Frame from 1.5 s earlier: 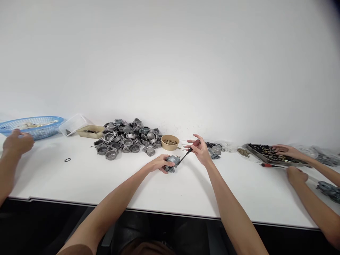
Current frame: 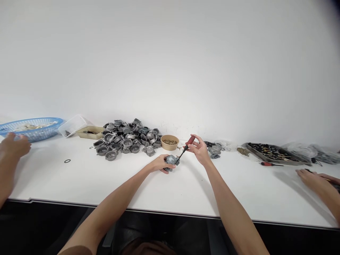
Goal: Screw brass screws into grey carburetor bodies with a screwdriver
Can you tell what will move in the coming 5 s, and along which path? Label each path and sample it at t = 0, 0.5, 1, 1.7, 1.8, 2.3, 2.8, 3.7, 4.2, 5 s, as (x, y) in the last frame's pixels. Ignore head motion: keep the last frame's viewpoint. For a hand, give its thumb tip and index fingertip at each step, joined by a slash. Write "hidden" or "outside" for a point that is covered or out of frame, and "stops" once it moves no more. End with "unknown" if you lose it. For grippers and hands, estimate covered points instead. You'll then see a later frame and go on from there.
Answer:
red-handled screwdriver: (185, 149) (186, 148) (187, 148) (187, 149) (187, 149) (188, 149) (192, 146) (188, 146) (188, 146) (182, 147)
left hand: (176, 165)/(176, 160) (171, 154)/(172, 160) unknown
right hand: (189, 145)/(191, 136) (190, 144)/(192, 136) (191, 143)/(192, 136) (192, 143)/(191, 136) (192, 143)/(192, 136) (192, 142)/(193, 136) (199, 138)/(199, 136) (195, 139)/(196, 139) (194, 139)/(195, 139) (188, 143)/(191, 142)

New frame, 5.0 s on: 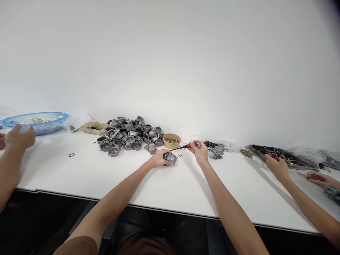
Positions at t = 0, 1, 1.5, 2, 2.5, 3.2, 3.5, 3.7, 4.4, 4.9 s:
right hand: (191, 142)/(194, 142) (194, 141)/(196, 142) (193, 142)/(197, 143) (194, 142)/(198, 143) (194, 142)/(198, 143) (192, 144)/(196, 146) (192, 142)/(193, 143) (192, 145)/(191, 145) (192, 146)/(193, 149) (192, 147)/(191, 149)

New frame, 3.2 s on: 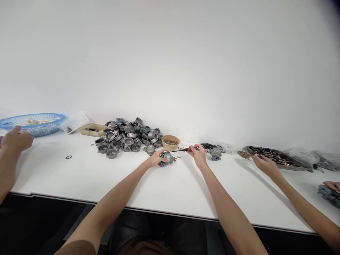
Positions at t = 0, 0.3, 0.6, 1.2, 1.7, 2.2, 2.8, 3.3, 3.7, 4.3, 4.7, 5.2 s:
left hand: (169, 161)/(169, 152) (170, 164)/(170, 154) stops
right hand: (190, 145)/(194, 147) (191, 144)/(191, 145) (190, 146)/(190, 147) (190, 147)/(191, 151) (190, 148)/(190, 150) (190, 149)/(189, 149) (190, 148)/(188, 148) (190, 147)/(188, 149) (189, 153)/(186, 147) (190, 147)/(187, 148) stops

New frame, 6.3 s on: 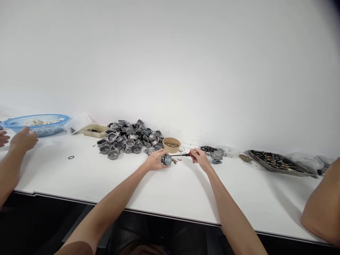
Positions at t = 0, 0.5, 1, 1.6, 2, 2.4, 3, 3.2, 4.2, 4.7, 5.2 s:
grey carburetor body: (166, 160) (166, 158) (167, 159) (165, 155) (165, 153) (163, 152) (164, 154) (166, 155) (212, 155) (227, 169) (225, 168)
left hand: (167, 166)/(169, 156) (166, 165)/(169, 155) (167, 165)/(169, 154) (165, 159)/(168, 150) (161, 155)/(168, 150) (162, 155)/(164, 147) (164, 159)/(166, 150) (165, 157)/(169, 151) (165, 160)/(170, 155) (166, 162)/(169, 159) (166, 163)/(170, 160)
right hand: (190, 150)/(190, 154) (189, 152)/(191, 156) (189, 153)/(192, 155) (188, 152)/(192, 155) (189, 151)/(193, 155) (189, 150)/(191, 153) (188, 159)/(188, 156) (183, 153)/(183, 152) (208, 148)/(214, 150) (223, 159)/(229, 162) unknown

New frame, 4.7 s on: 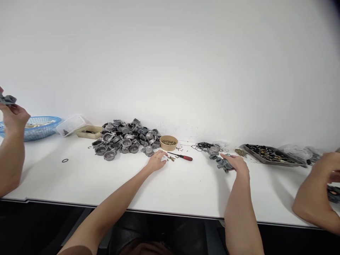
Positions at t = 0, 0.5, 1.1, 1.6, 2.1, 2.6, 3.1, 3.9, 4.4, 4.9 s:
left hand: (164, 161)/(168, 157) (165, 161)/(168, 158) (164, 162)/(168, 159) (164, 162)/(168, 160) (163, 161)/(167, 160) (165, 160)/(168, 160) (174, 147)/(172, 144) unknown

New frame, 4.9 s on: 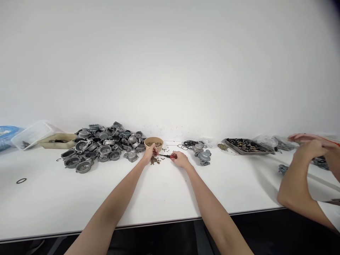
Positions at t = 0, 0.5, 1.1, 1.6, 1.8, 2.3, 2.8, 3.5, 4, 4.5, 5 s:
left hand: (155, 142)/(156, 151) (156, 142)/(157, 149) (153, 159)/(154, 156) (155, 168)/(156, 156) (156, 165)/(158, 157) (149, 165)/(149, 156) (154, 166)/(154, 156) (156, 164)/(157, 156) (154, 165)/(154, 156) unknown
right hand: (173, 160)/(171, 157) (173, 160)/(171, 157) (173, 160)/(171, 157) (173, 159)/(171, 157) (173, 159)/(171, 157) (169, 154)/(167, 153) (158, 165)/(157, 160) (159, 162)/(156, 161) (160, 163)/(160, 160) (161, 157)/(159, 159) (158, 158)/(157, 159)

